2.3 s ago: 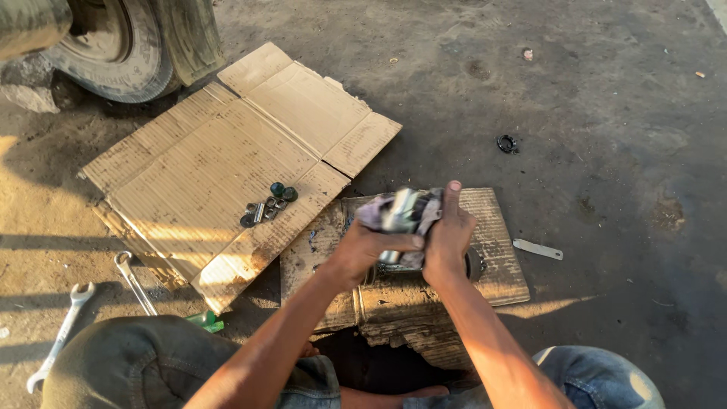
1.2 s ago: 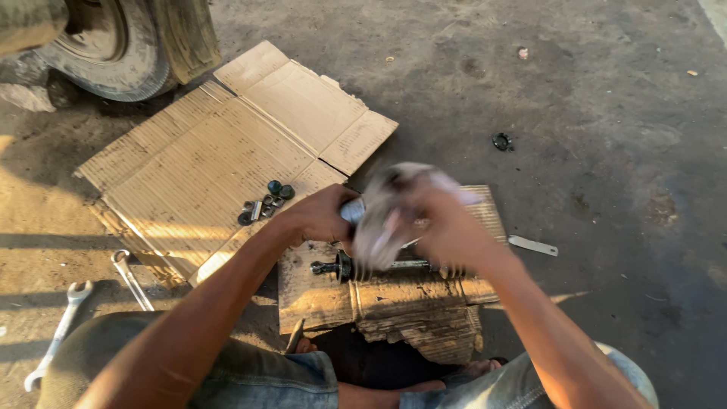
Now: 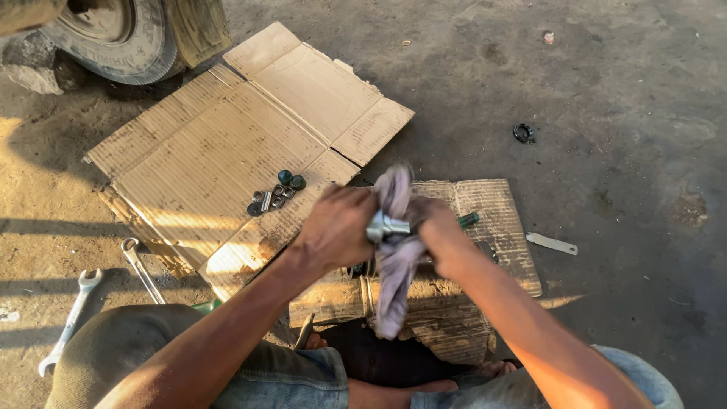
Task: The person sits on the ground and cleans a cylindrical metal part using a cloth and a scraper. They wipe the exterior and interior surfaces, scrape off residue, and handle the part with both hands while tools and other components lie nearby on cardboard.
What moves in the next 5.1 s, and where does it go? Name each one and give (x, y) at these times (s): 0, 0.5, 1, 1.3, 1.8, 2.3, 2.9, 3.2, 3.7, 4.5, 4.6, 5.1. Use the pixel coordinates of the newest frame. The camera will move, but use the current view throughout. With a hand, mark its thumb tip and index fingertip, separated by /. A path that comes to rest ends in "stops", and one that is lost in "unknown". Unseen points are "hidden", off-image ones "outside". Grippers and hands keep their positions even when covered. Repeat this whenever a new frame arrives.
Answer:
cylindrical metal joint housing: (381, 226) (363, 209) (365, 215) (364, 215) (367, 217) (376, 218) (338, 197) (341, 194) (373, 229) (383, 247) (385, 255) (380, 243)
stained lilac cloth: (396, 252) (442, 213) (427, 226) (426, 216) (441, 210) (420, 227) (372, 218) (388, 209) (418, 256) (412, 267) stops
left hand: (373, 236)/(374, 213) (370, 229)/(377, 193) (373, 242)/(384, 201) (370, 246)/(382, 200) (374, 253)/(391, 205) (385, 262)/(396, 221) (366, 222)/(364, 188) (358, 227)/(355, 192) (369, 252)/(378, 216) (374, 268)/(384, 213) (374, 267)/(385, 220) (371, 256)/(384, 200)
right hand: (418, 197)/(403, 208) (465, 192)/(461, 186) (442, 196)/(436, 198) (456, 194)/(448, 192) (463, 201)/(458, 197) (458, 176)/(454, 171) (397, 224)/(402, 201) (434, 192)/(433, 188) (418, 215)/(412, 207) (404, 238)/(391, 228) (400, 241)/(392, 228) (399, 233)/(400, 231)

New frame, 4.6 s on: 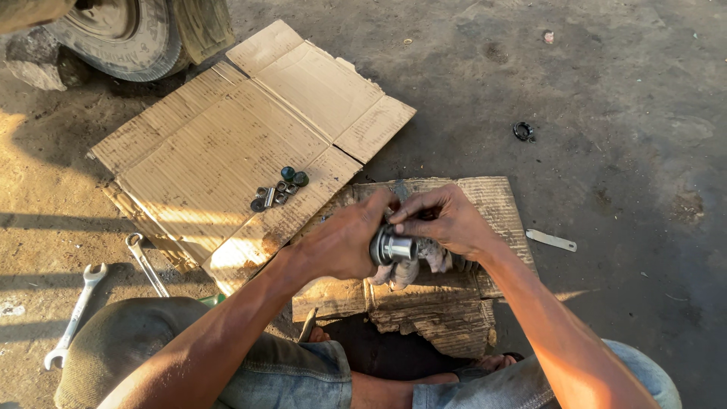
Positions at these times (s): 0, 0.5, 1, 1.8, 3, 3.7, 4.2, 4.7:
cylindrical metal joint housing: (386, 245) (382, 234) (380, 216) (389, 235) (377, 226) (378, 256) (378, 252) (370, 209)
stained lilac cloth: (412, 260) (409, 259) (386, 266) (396, 282) (415, 250) (410, 260) (408, 260) (382, 280)
left hand: (376, 258)/(387, 211) (372, 247)/(386, 191) (358, 225)/(371, 175) (356, 238)/(389, 189) (373, 249)/(389, 164) (357, 262)/(390, 198) (355, 261)/(392, 185) (364, 223)/(363, 151)
right hand: (401, 231)/(393, 219) (400, 225)/(401, 223) (392, 229)/(386, 224) (394, 238)/(388, 244) (407, 219)/(395, 209) (381, 240)/(379, 228) (384, 231)/(384, 222) (387, 228)/(382, 228)

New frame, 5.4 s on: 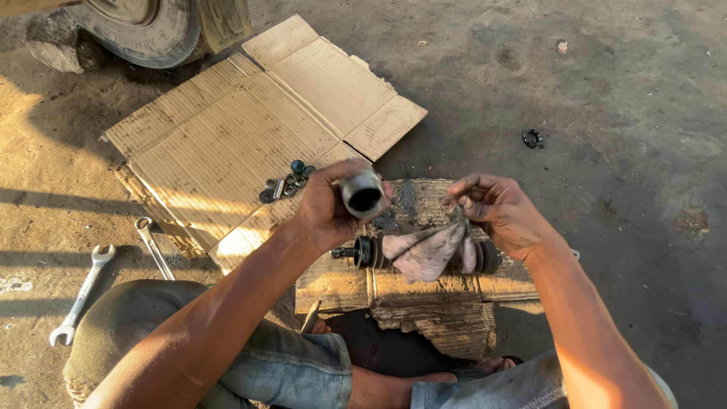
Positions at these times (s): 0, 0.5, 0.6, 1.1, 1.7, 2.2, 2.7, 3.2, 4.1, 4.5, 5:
cylindrical metal joint housing: (361, 192) (358, 181) (356, 180) (370, 192) (380, 202) (383, 205) (385, 204) (383, 197) (351, 183) (340, 185) (346, 186)
stained lilac cloth: (431, 247) (434, 331) (409, 320) (404, 310) stops
green-handled screwdriver: (470, 216) (470, 216) (470, 216) (461, 223) (475, 174) (427, 180) (400, 174) (461, 157) (485, 173) (446, 195) (446, 195)
left hand: (364, 170)/(369, 171) (345, 149)/(373, 165) (346, 151)/(368, 163) (378, 213)/(371, 153) (388, 224)/(386, 162) (388, 229)/(381, 161) (392, 229)/(389, 160) (391, 227)/(387, 155) (345, 148)/(364, 176) (334, 152)/(352, 178) (341, 155)/(351, 178)
right hand: (460, 205)/(455, 194) (415, 267)/(402, 258) (425, 260)/(406, 255) (478, 214)/(495, 218) (474, 166)/(480, 167) (405, 185)/(408, 174) (407, 174)/(413, 163) (416, 169)/(422, 155) (473, 184)/(481, 158) (473, 184)/(479, 182) (420, 285)/(424, 267)

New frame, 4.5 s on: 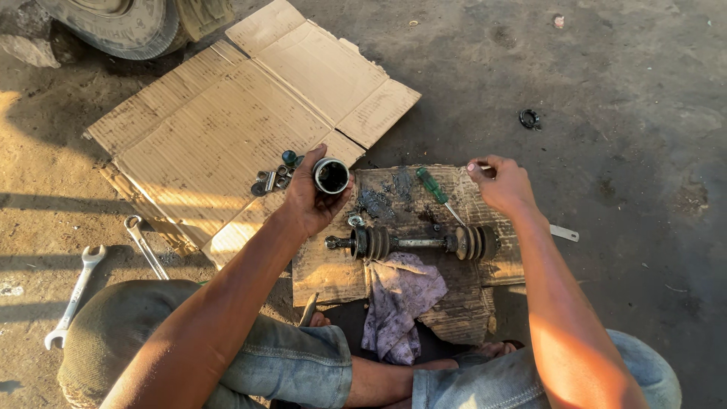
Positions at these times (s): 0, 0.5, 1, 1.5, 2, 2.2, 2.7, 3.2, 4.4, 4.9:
cylindrical metal joint housing: (331, 177) (337, 178) (338, 180) (353, 185) (372, 181) (374, 181) (354, 175) (347, 173) (364, 190) (365, 190)
stained lilac cloth: (401, 302) (401, 302) (411, 264) (428, 188) (385, 226) (385, 228) (394, 234) (418, 285) stops
left hand: (322, 144)/(342, 170) (330, 146)/(341, 169) (334, 148)/(340, 168) (350, 151)/(363, 173) (380, 166)/(376, 178) (384, 170)/(377, 177) (349, 148)/(358, 160) (345, 137)/(351, 159) (369, 160)/(371, 178) (369, 162)/(368, 179)
right hand: (467, 169)/(473, 167) (417, 275)/(420, 257) (421, 246)/(419, 233) (442, 164)/(433, 153) (397, 193)/(398, 177) (397, 195)/(393, 185) (396, 211)/(389, 202) (417, 240)/(399, 214) (404, 203)/(379, 193) (408, 202)/(376, 187)

